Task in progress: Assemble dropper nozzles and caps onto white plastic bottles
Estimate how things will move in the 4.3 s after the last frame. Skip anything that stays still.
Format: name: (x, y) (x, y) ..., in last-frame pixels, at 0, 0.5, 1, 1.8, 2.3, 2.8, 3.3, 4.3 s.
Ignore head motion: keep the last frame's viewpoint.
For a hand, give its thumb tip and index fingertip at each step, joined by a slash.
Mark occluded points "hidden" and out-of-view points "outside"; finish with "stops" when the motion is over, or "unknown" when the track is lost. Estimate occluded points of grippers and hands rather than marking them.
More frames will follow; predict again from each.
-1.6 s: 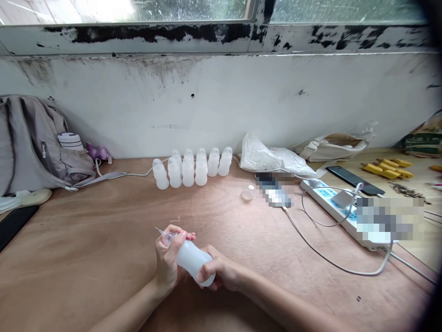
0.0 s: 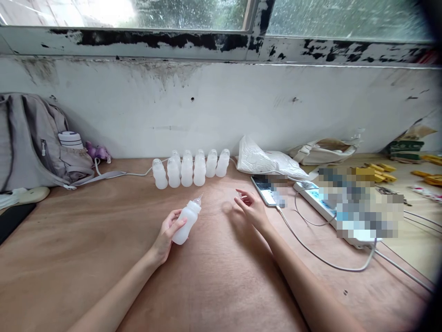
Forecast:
white plastic bottle with dropper nozzle: (186, 222) (189, 226) (185, 226) (187, 231) (199, 233) (196, 218) (212, 194) (211, 170)
clear plastic cap: (236, 196) (215, 212) (209, 218) (208, 224) (211, 217) (202, 205) (218, 182) (213, 160)
dropper nozzle with white screw collar: (195, 205) (204, 216) (202, 220) (203, 225) (208, 220) (201, 206) (218, 184) (213, 163)
left hand: (186, 217)/(188, 212) (192, 223)/(191, 218) (188, 222)/(188, 219) (190, 226)/(187, 225) (203, 240)/(201, 221) (194, 231)/(191, 209) (189, 224)/(187, 205) (182, 219)/(186, 207)
right hand: (236, 198)/(236, 190) (222, 208)/(219, 206) (215, 218)/(213, 212) (214, 224)/(213, 220) (217, 212)/(211, 206) (202, 227)/(194, 222) (208, 203)/(210, 196) (207, 182)/(214, 177)

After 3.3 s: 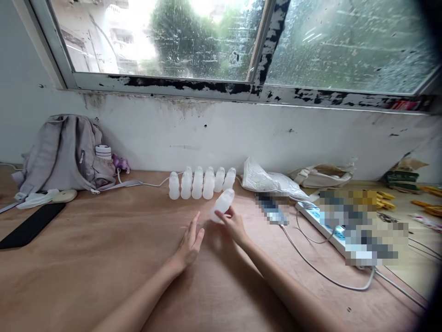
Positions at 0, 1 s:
white plastic bottle with dropper nozzle: (222, 206) (220, 185)
clear plastic cap: (229, 194) (222, 176)
dropper nozzle with white screw collar: (227, 197) (221, 179)
right hand: (218, 212)/(219, 207) (215, 196)/(221, 192)

